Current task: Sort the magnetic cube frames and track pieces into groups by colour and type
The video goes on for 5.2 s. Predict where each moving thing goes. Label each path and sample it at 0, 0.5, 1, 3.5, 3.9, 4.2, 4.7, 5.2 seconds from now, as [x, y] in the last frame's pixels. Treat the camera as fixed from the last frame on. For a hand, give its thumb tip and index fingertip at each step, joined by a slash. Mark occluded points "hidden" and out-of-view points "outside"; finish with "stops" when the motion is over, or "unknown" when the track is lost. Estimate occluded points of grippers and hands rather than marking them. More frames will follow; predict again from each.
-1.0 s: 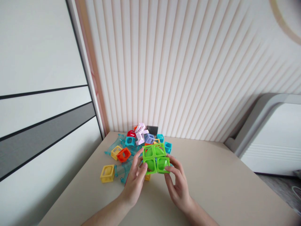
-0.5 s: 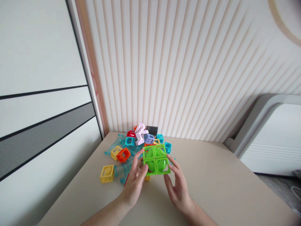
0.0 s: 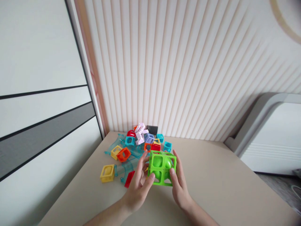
green cube frame block: [162, 168] [157, 173] [158, 178] [206, 136] stops
left hand: [151, 171]/[145, 150] [159, 178]/[146, 152] [158, 184]/[151, 168] unknown
right hand: [171, 169]/[173, 153] [168, 182]/[167, 161] [167, 189]/[168, 168] [198, 138]/[217, 139] [188, 156]/[194, 148] [182, 159]/[183, 150] [179, 159]/[178, 150] [174, 160]/[169, 155]

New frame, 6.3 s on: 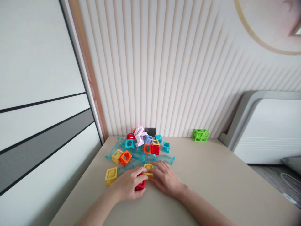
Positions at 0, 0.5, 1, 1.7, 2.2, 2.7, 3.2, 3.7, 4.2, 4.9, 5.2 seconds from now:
red cube frame: [140, 183] [139, 180] [139, 182] [140, 181] [138, 177] [138, 176] [139, 176] [140, 175] [135, 161] [140, 164] [141, 166]
red cube frame: [155, 149] [155, 149] [155, 149] [155, 149] [155, 149] [155, 148] [157, 148] [160, 147] [159, 155] [158, 161] [155, 166]
yellow cube frame: [149, 171] [149, 172] [150, 170] [150, 171] [150, 180] stops
left hand: [143, 188]/[148, 179] [141, 186]/[150, 169] [141, 187]/[149, 173] [143, 186]/[149, 174] [142, 176]/[144, 171] [141, 173]/[144, 171] [142, 174]/[145, 171] [143, 175]/[144, 167] [133, 163]/[134, 150] [135, 164]/[140, 159] [136, 163]/[141, 159]
right hand: [153, 179]/[148, 171] [154, 178]/[150, 174] [154, 177]/[152, 173] [153, 177]/[151, 175] [156, 174]/[153, 169] [160, 156]/[152, 147] [159, 154]/[156, 144] [161, 153]/[162, 141] [162, 162]/[163, 151] [162, 169]/[160, 158] [161, 173]/[157, 165]

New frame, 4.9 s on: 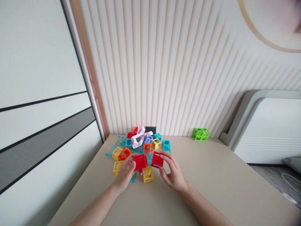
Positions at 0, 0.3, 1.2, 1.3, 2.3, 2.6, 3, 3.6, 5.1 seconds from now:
red cube frame: [140, 162] [141, 163] [145, 158] [144, 158] [142, 162] [141, 161] [145, 164] [148, 168] [149, 171]
red cube frame: [158, 159] [155, 164] [154, 165] [151, 166] [153, 166] [149, 170] [147, 178] hidden [150, 163]
left hand: [135, 162]/[140, 157] [136, 161]/[141, 157] [140, 166]/[142, 152] [141, 168]/[144, 154] [142, 171]/[142, 159] [141, 171]/[143, 160] [141, 173]/[145, 162] [143, 174]/[143, 159] [143, 173]/[145, 161]
right hand: [162, 167]/[160, 156] [160, 171]/[156, 163] [157, 173]/[154, 167] [156, 176]/[151, 173] [154, 174]/[152, 167] [151, 179]/[152, 159] [151, 175]/[150, 163] [152, 175]/[152, 160] [154, 176]/[153, 161]

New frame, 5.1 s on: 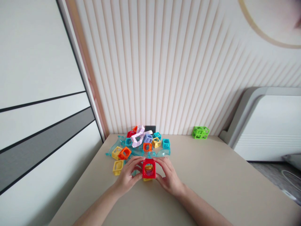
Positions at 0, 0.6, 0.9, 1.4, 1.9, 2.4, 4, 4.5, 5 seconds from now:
red cube frame: [149, 170] [151, 170] [150, 172] [149, 172] [147, 172] [147, 172] [147, 172] [147, 172] [152, 161]
red cube frame: [149, 161] [152, 160] [151, 161] [149, 162] [148, 162] [148, 162] [148, 167] [148, 168] [155, 161]
red cube frame: [130, 134] [132, 134] [132, 133] [131, 133] [130, 132] [131, 135] [133, 133] [131, 132] [141, 134]
left hand: [143, 172]/[145, 160] [130, 133]/[129, 135] [132, 136]/[131, 136] [130, 133]/[131, 134] [128, 131]/[130, 133] [132, 133]/[132, 134] [132, 128]/[133, 131] [130, 127]/[133, 129] [140, 129]/[142, 130]
right hand: [154, 174]/[153, 160] [156, 174]/[156, 160] [155, 176]/[155, 161] [154, 177]/[154, 162] [154, 177]/[153, 162] [154, 177]/[153, 162] [153, 178]/[152, 163] [153, 178]/[152, 163] [157, 170]/[159, 157]

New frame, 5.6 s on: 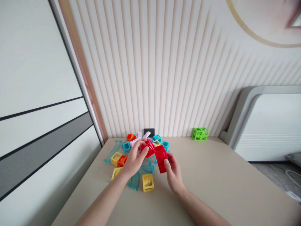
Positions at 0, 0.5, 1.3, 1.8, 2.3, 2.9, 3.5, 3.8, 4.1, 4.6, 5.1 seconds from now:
red cube frame: [160, 153] [157, 158] [156, 162] [155, 165] [155, 166] [153, 172] [153, 172] [153, 171] [158, 161] [156, 158] [152, 155]
red cube frame: [163, 165] [162, 171] [161, 174] [161, 177] [161, 177] [161, 182] [161, 182] [160, 182] [162, 172] [157, 171] [153, 168]
red cube frame: [149, 148] [145, 151] [151, 151] [148, 155] [147, 155] [143, 163] [143, 164] [144, 163] [152, 149] [154, 146] [152, 143]
left hand: [149, 147]/[148, 146] [146, 156]/[140, 146] [150, 164]/[148, 147] [150, 165]/[153, 157] [149, 166]/[153, 157] [149, 175]/[153, 156] [148, 178]/[153, 158] [147, 174]/[152, 158] [150, 166]/[151, 150] [152, 163]/[150, 149] [146, 157]/[147, 149]
right hand: [166, 158]/[163, 153] [162, 162]/[159, 158] [163, 162]/[157, 162] [163, 161]/[160, 172] [163, 163]/[159, 173] [162, 166]/[153, 169] [163, 167]/[153, 168] [163, 167]/[153, 169] [166, 161]/[160, 156] [161, 165]/[158, 156] [160, 167]/[156, 154]

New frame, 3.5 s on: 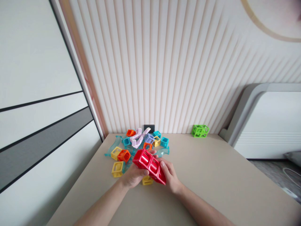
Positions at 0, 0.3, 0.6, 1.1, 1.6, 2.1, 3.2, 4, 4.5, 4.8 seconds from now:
red cube frame: [152, 166] [153, 166] [157, 156] [155, 153] [152, 151] [153, 151] [150, 154] [158, 153] [157, 151] [166, 151]
red cube frame: [160, 176] [159, 176] [162, 166] [156, 166] [152, 163] [155, 163] [153, 161] [153, 159] [150, 158] [159, 153]
red cube frame: [142, 159] [143, 158] [152, 144] [154, 141] [152, 139] [152, 139] [146, 146] [163, 147] [164, 146] [173, 150]
left hand: [148, 172]/[153, 153] [146, 169]/[152, 153] [149, 160]/[151, 145] [151, 158]/[149, 144] [145, 152]/[147, 145] [148, 155]/[146, 143] [147, 155]/[144, 144] [153, 163]/[147, 143] [153, 164]/[151, 147] [155, 169]/[155, 151]
right hand: [162, 162]/[153, 163] [162, 162]/[153, 164] [166, 156]/[160, 151] [160, 160]/[157, 151] [159, 162]/[156, 149] [160, 160]/[156, 149] [154, 165]/[157, 151] [158, 163]/[160, 150] [154, 165]/[159, 149] [160, 158]/[163, 149]

